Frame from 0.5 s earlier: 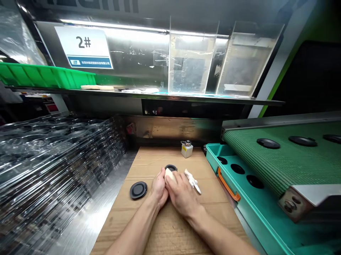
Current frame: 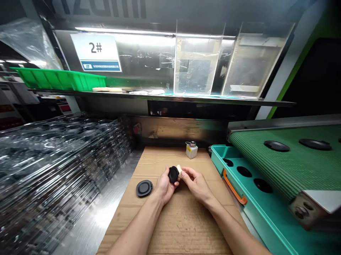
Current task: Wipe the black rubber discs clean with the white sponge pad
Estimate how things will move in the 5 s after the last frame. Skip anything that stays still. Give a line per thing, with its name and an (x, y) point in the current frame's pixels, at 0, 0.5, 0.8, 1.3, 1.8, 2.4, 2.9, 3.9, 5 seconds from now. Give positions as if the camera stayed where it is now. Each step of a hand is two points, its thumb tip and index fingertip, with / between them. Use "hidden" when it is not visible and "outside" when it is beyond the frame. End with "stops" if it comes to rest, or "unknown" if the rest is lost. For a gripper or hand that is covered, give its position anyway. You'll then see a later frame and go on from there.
black rubber disc: (173, 175) (162, 165) (155, 163) stops
black rubber disc: (277, 146) (277, 146) (277, 146) (277, 146) (240, 143) (175, 174) (173, 170) (169, 170) (170, 170)
white half-round sponge pad: (179, 169) (182, 170) (201, 166) (206, 172) stops
small white cloth: (196, 182) (196, 182) (196, 182) hidden hidden (184, 174) (170, 179) (185, 174) (171, 166)
left hand: (170, 166)/(176, 170) (161, 156)/(163, 164) (166, 156)/(161, 159) (251, 135)/(247, 132) (245, 141)/(238, 136) (178, 165)/(178, 165) (169, 163)/(176, 164) (162, 162)/(171, 162) (165, 163)/(172, 162)
right hand: (182, 173)/(178, 169) (185, 176)/(182, 172) (203, 169)/(202, 169) (193, 179)/(192, 172) (193, 178)/(192, 170) (184, 174)/(182, 172) (173, 181)/(173, 183) (189, 172)/(187, 173) (174, 166)/(172, 165)

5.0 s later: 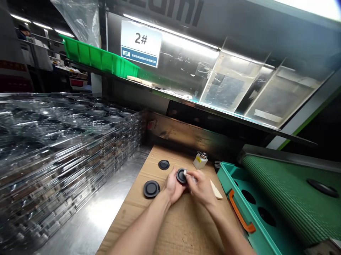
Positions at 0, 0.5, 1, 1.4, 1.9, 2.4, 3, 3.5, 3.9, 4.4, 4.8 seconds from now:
black rubber disc: (182, 176) (186, 179) (187, 178) (187, 179) (186, 177) (190, 176) (193, 181) (184, 177) (182, 175) (189, 176) (185, 178)
white half-round sponge pad: (216, 190) (216, 190) (216, 190) (216, 190) (216, 190) (216, 190) (216, 190) (216, 190) (204, 180) (186, 178) (191, 174)
small white cloth: (185, 173) (195, 177) (195, 183) (204, 178) (206, 180) (211, 179) (216, 178) (206, 189) (219, 207) stops
left hand: (178, 167)/(185, 169) (185, 171)/(191, 174) (184, 171)/(190, 173) (186, 172)/(192, 174) (183, 170)/(188, 170) (187, 172)/(192, 169) (189, 172)/(194, 171) (182, 171)/(187, 172) (178, 169)/(184, 168) (187, 173)/(193, 173) (184, 170)/(190, 169)
right hand: (190, 174)/(186, 172) (189, 181)/(184, 180) (187, 185)/(182, 182) (191, 183)/(186, 180) (193, 183)/(190, 183) (188, 183)/(184, 183) (203, 177)/(198, 178) (191, 188)/(189, 193) (204, 183)/(203, 177) (189, 182)/(186, 174) (190, 182)/(191, 171)

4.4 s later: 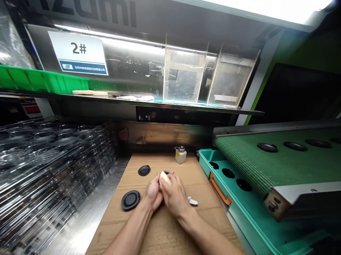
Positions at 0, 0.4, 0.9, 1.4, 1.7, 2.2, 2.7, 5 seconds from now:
white half-round sponge pad: (165, 178) (169, 172) (171, 177) (172, 174) (172, 170) (171, 170) (165, 177) hidden
right hand: (165, 181)/(162, 174) (167, 181)/(166, 169) (170, 179)/(168, 175) (172, 176)/(170, 173) (170, 173)/(171, 167) (170, 174)/(172, 165) (167, 179)/(169, 168) unknown

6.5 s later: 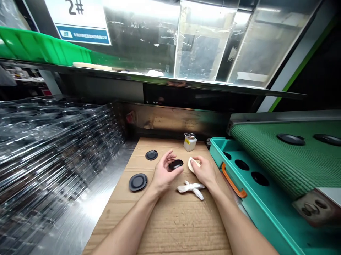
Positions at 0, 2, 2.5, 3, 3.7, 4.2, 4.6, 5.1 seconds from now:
black rubber disc: (176, 164) hidden (152, 155) stops
black rubber disc: (290, 139) (290, 139) (290, 139) (290, 126) (177, 160) (178, 162) (179, 163) (177, 161)
white half-round sponge pad: (192, 164) (195, 160) (197, 158) (190, 160) (178, 164) (176, 165) (183, 155) (184, 153)
left hand: (182, 166)/(174, 152) (161, 147)/(151, 149) (200, 140)/(189, 136) (307, 135)/(290, 128) (170, 153)/(182, 154) (173, 157)/(182, 156) (175, 158)/(182, 156) (172, 157)/(178, 155)

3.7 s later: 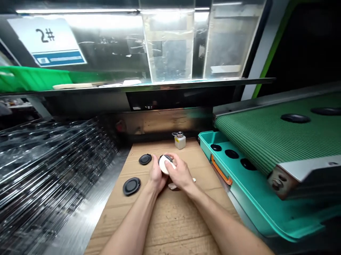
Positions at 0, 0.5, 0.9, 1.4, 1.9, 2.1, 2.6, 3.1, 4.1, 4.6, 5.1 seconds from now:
black rubber disc: (166, 160) (167, 162) (168, 163) (166, 162) (163, 164) (165, 163) (166, 165) (168, 167) (167, 167) stops
white half-round sponge pad: (165, 164) (158, 166) (165, 156) (167, 153) (162, 167) (161, 170) (162, 173) (170, 174) (164, 158) (165, 158) (168, 157)
left hand: (157, 155)/(169, 154) (161, 158)/(169, 156) stops
right hand: (170, 160)/(169, 154) (168, 162)/(168, 155) (170, 159)/(172, 151) (173, 155)/(175, 149) (169, 163)/(167, 160) (167, 166)/(165, 164) (168, 168)/(166, 167) (172, 169)/(170, 169) (169, 161)/(169, 156) (169, 161)/(169, 156) (173, 158)/(174, 154)

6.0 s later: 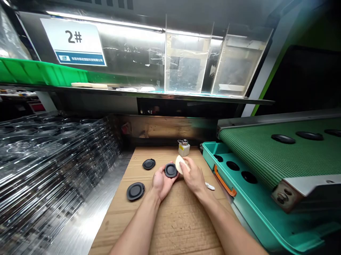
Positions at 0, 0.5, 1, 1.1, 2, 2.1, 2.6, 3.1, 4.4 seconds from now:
black rubber disc: (170, 170) (170, 171) (175, 167) (174, 166) (179, 175) (181, 175) (174, 167) (161, 169) (145, 189)
white half-round sponge pad: (180, 164) (177, 165) (194, 164) (196, 164) (196, 164) (196, 164) (196, 165) (194, 165) (201, 161)
small white cloth: (209, 186) (209, 186) (209, 186) (196, 182) (192, 182) stops
left hand: (168, 166)/(172, 162) (168, 166)/(172, 163) (183, 171)/(171, 153) (182, 170)/(170, 152) (184, 176)/(180, 157) (184, 176)/(181, 157) (179, 167)/(176, 160) (161, 167)/(158, 158) (156, 188)/(156, 171)
right hand: (182, 164)/(182, 159) (178, 168)/(179, 164) (193, 170)/(195, 168) (193, 181)/(195, 178) (180, 169)/(177, 169) (181, 168)/(178, 169) (191, 163)/(191, 165) (193, 169)/(193, 165) (195, 166)/(194, 164)

